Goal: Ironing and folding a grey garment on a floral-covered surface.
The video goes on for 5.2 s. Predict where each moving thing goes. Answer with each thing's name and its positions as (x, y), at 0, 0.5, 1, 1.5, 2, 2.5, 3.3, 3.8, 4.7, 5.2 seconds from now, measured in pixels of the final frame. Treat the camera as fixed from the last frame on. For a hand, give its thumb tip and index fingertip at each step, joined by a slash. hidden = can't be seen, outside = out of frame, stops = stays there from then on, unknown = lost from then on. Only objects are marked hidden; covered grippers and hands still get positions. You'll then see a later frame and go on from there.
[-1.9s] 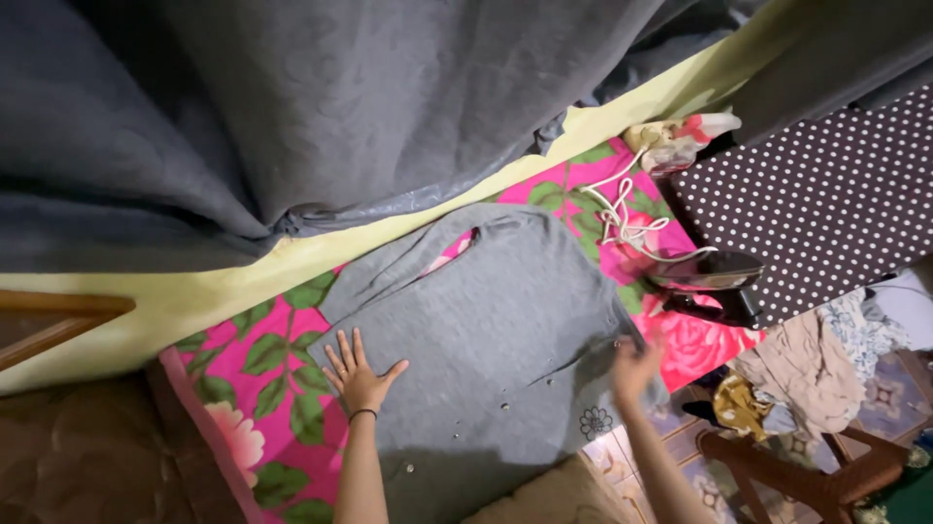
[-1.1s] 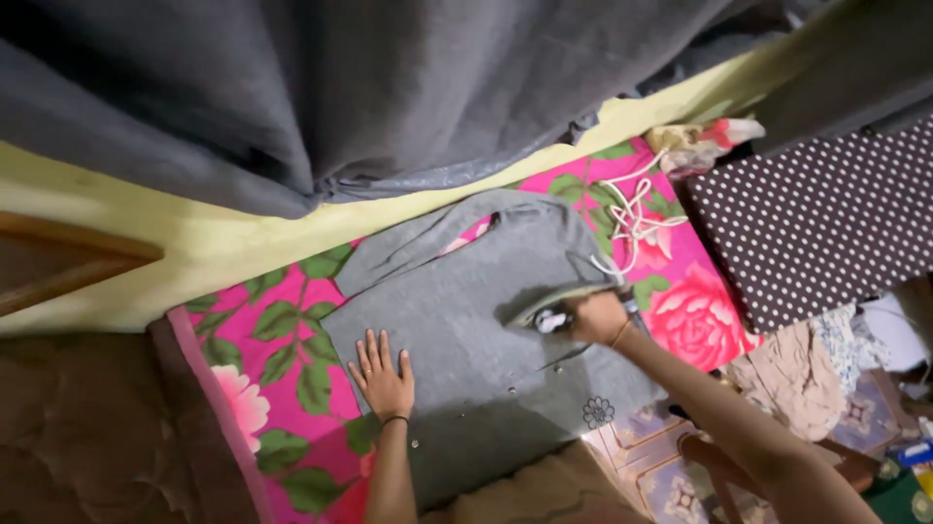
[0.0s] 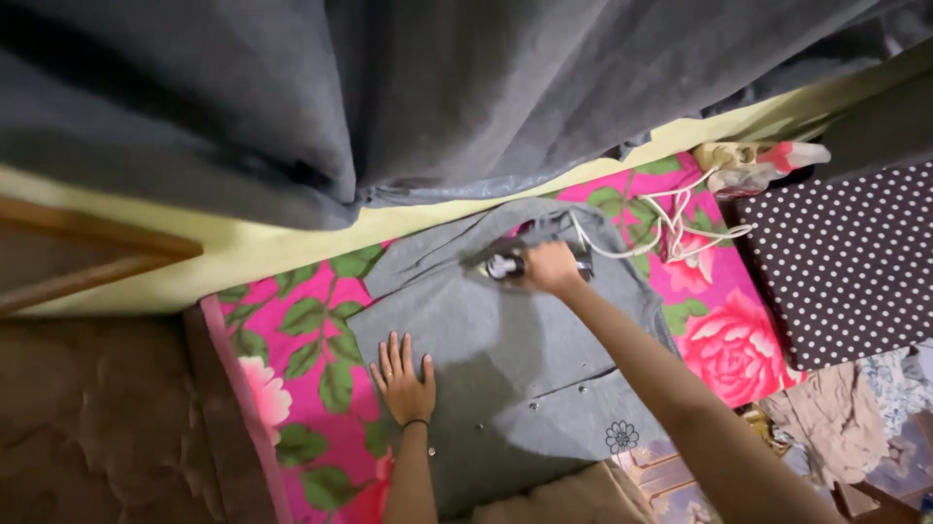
grey button-up cardigan: (513, 342) (513, 342) (513, 342) (513, 342) (513, 342) (513, 342) (513, 342) (513, 342) (607, 341) (633, 408)
black electric iron with white cord: (528, 265) (493, 350) (466, 378) (450, 337) (453, 339) (450, 334) (643, 275) (771, 258) (779, 270) (779, 270)
left hand: (426, 357)/(405, 334) (353, 375)/(343, 347) (336, 394)/(325, 365) (350, 324)/(346, 311) (371, 294)/(367, 294) (334, 320)/(318, 303) (433, 377)/(403, 301) (407, 301)/(383, 269) (386, 376)/(389, 372) (456, 303)/(459, 272)
right hand: (506, 286)/(526, 262) (486, 367)/(479, 347) (471, 402)/(470, 387) (437, 360)/(450, 343) (449, 352)/(449, 344) (439, 351)/(445, 340) (644, 273)/(655, 263) (754, 274)/(759, 269) (690, 308)/(681, 304) (666, 357)/(679, 346)

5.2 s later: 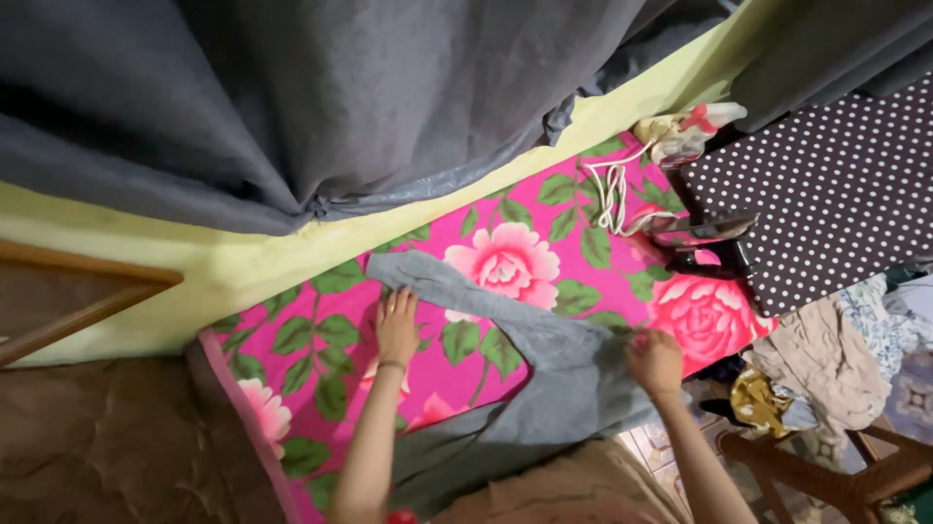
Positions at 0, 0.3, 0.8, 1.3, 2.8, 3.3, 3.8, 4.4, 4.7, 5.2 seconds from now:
grey button-up cardigan: (551, 393) (551, 402) (568, 398) (567, 367) (381, 340) stops
black electric iron with white cord: (703, 245) (703, 245) (703, 245) (703, 245) (511, 310) (459, 280) (370, 273) (381, 297) (388, 285) (526, 341)
left hand: (416, 323)/(414, 293) (402, 293)/(401, 282) (394, 307)/(383, 307) (378, 281)/(354, 277) (342, 353)/(324, 334) (341, 352)/(324, 332) (338, 350)/(321, 332) (341, 352)/(322, 334) stops
right hand: (629, 345)/(640, 332) (607, 350)/(617, 339) (635, 355)/(633, 356) (672, 285)/(696, 275) (515, 335)/(515, 320) (450, 294)/(475, 276) (349, 282)/(385, 274) (366, 307)/(397, 298) (367, 292)/(401, 288) (538, 365)/(539, 343)

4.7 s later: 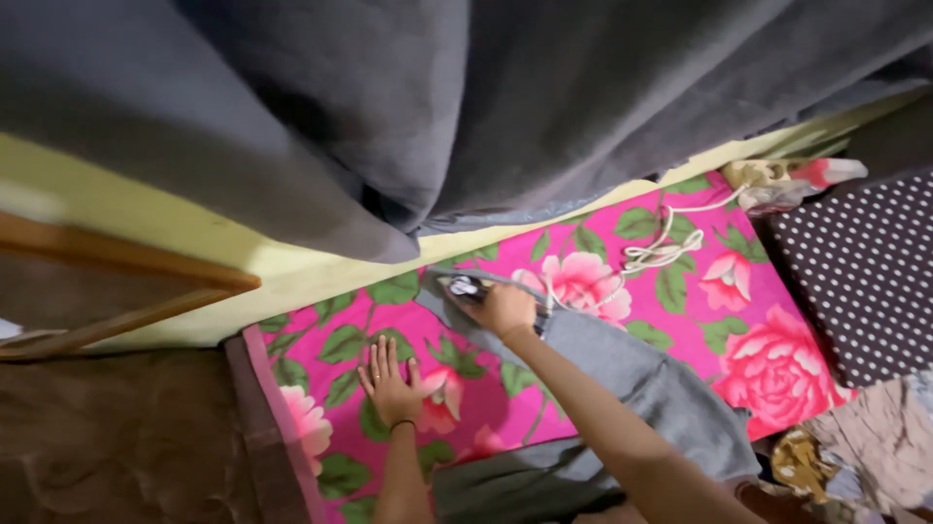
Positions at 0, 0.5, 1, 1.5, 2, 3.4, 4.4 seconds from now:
grey button-up cardigan: (649, 408) (649, 408) (649, 408) (928, 403) (880, 355) (898, 348) (930, 362)
black electric iron with white cord: (490, 300) (626, 379) (684, 335) (780, 277) (769, 261) (787, 238) (814, 240)
left hand: (410, 359)/(389, 337) (413, 360)/(392, 339) (414, 363)/(394, 338) (649, 363)/(661, 346) (644, 355)/(642, 346) (649, 354)/(647, 347) (619, 313)/(621, 300)
right hand: (454, 300)/(486, 299) (622, 401)/(625, 378) (703, 344)/(692, 324) (763, 290)/(766, 285) (749, 294)/(762, 279) (756, 258)/(761, 253) (698, 396)/(701, 377)

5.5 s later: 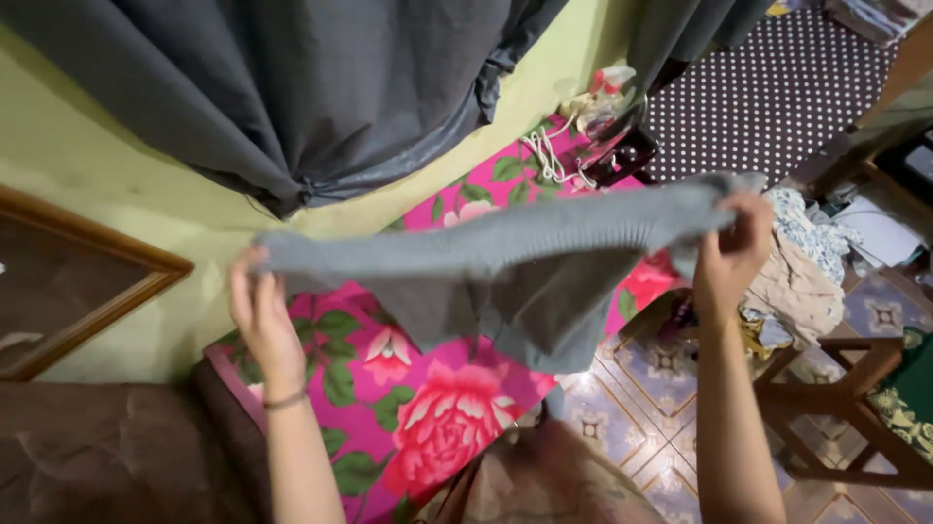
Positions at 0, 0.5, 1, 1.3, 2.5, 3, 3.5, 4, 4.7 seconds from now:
grey button-up cardigan: (510, 269) (486, 325) (481, 318) (487, 310) (501, 305) (501, 305) (491, 308) (501, 317) (517, 318)
left hand: (269, 273)/(263, 253) (367, 394)/(367, 392) (374, 373)/(369, 368) (469, 347)/(462, 337) (464, 332)/(443, 313) (491, 351)/(475, 326) (520, 363)/(516, 335) (522, 370)/(518, 344) (517, 388)/(522, 364)
right hand: (706, 216)/(713, 213) (626, 348)/(625, 354) (630, 303)/(616, 304) (532, 319)/(545, 326) (648, 221)/(637, 219) (670, 214)/(662, 206) (572, 241)/(568, 236) (447, 302)/(432, 283) (656, 261)/(646, 259)

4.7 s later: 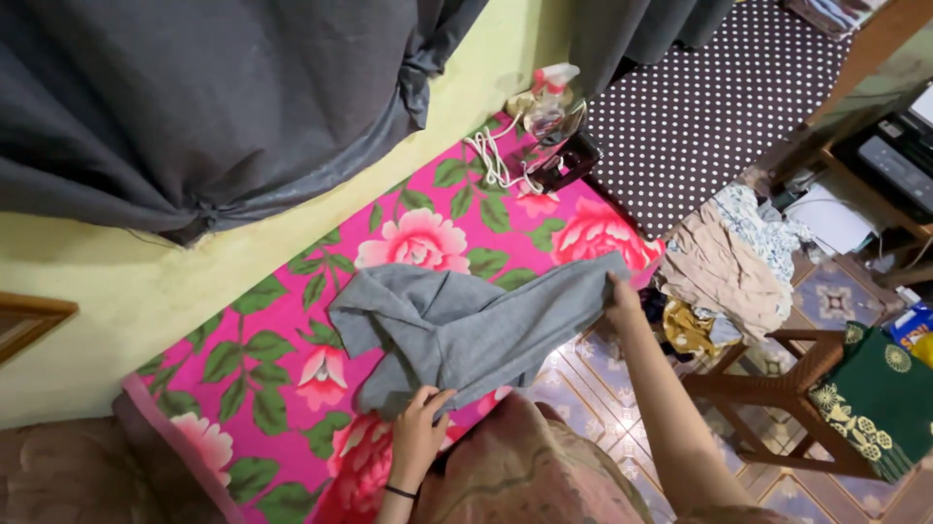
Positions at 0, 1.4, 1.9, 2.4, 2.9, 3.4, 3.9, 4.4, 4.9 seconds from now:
grey button-up cardigan: (459, 332) (427, 301) (480, 261) (490, 215) (417, 324) (416, 326) (401, 305) (402, 317) (417, 336)
left hand: (447, 415)/(452, 390) (259, 271)/(261, 246) (406, 151)/(429, 125) (331, 193)/(356, 182) (307, 370)/(321, 358) (353, 394)/(337, 406) (379, 414)/(368, 416) (362, 415)/(364, 420) (378, 434)/(376, 438)
right hand: (607, 267)/(598, 264) (792, 338)/(785, 332) (871, 425)/(868, 410) (838, 502)/(830, 483) (618, 500)/(618, 493) (534, 523)/(536, 521) outside/(504, 507) (538, 364)/(529, 362) (557, 282)/(557, 292)

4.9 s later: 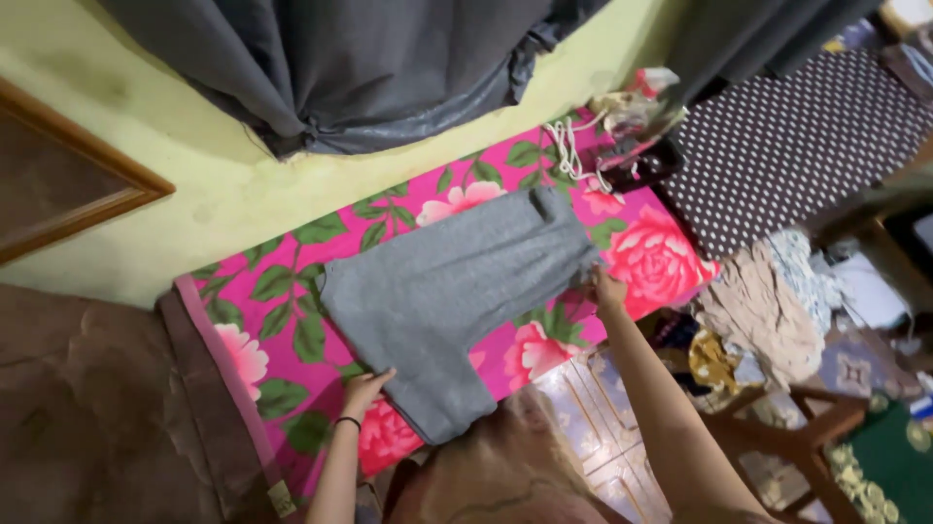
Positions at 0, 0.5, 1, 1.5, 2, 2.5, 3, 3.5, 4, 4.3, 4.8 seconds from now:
grey button-up cardigan: (445, 288) (459, 291) (474, 277) (479, 264) (479, 264) (475, 268) (475, 268) (477, 278) stops
black electric iron with white cord: (639, 154) (639, 154) (639, 154) (639, 154) (639, 154) (639, 154) (639, 154) (639, 154) (633, 133) (526, 228) (433, 252)
left hand: (393, 368)/(388, 373) (400, 376)/(391, 389) (425, 320)/(389, 296) (436, 314)/(379, 272) (441, 311)/(384, 265) (440, 308)/(385, 265) (438, 312)/(383, 269) (440, 316)/(386, 272) (412, 338)/(388, 343) (423, 352)/(414, 357) (420, 367)/(412, 363)
right hand: (591, 263)/(587, 274) (605, 263)/(614, 272) (558, 197)/(568, 179) (585, 168)/(582, 172) (567, 202)/(557, 180) (567, 169)/(561, 167) (569, 164)/(565, 156) (627, 196)/(639, 188) (629, 138)/(635, 131) (511, 259)/(527, 230) (419, 274)/(434, 253)

